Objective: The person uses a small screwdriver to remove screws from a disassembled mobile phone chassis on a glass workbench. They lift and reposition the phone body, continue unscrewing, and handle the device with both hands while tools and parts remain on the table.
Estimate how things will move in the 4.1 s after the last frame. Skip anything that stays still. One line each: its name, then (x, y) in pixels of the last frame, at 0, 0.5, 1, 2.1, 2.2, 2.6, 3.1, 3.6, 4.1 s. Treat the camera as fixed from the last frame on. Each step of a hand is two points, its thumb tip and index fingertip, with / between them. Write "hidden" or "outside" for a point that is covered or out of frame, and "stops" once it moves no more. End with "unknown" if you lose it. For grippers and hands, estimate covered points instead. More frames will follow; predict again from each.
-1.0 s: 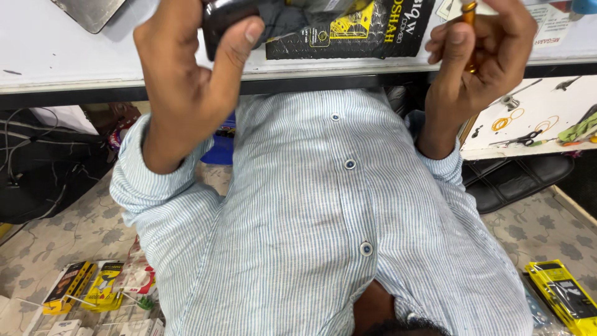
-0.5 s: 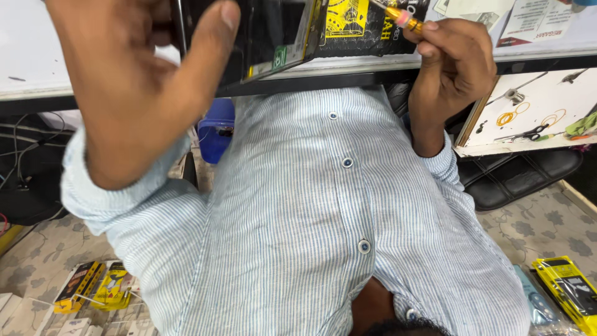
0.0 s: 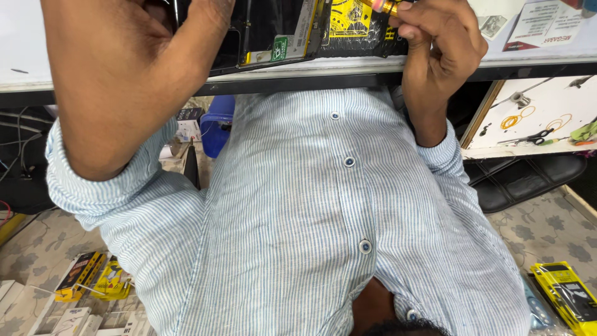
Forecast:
black disassembled phone: (257, 28) (257, 30) (261, 27) (248, 28) (242, 22) (244, 17) (292, 26) (328, 23) (351, 14)
small gold screwdriver: (392, 7) (390, 8) (426, 7) (409, 3) (447, 3) (422, 11) (390, 21) (422, 45) outside
left hand: outside/(195, 27) (208, 7)/(200, 26) (211, 4)/(201, 28) (200, 6)/(179, 24) (192, 18)/(170, 26) (190, 62)/(157, 25) (248, 82)/(232, 47) (281, 102)/(269, 76) (286, 100)/(285, 91)
right hand: (405, 9)/(403, 11) (402, 13)/(401, 8) (398, 8)/(403, 8) (414, 9)/(423, 3) (434, 7)/outside outside outside outside outside

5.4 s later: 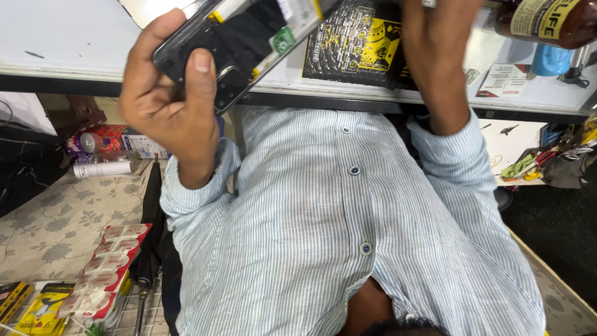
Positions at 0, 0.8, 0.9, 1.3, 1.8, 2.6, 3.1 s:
black disassembled phone: (247, 39) (393, 32) (425, 33) (396, 59) (390, 49) (397, 65) (393, 73)

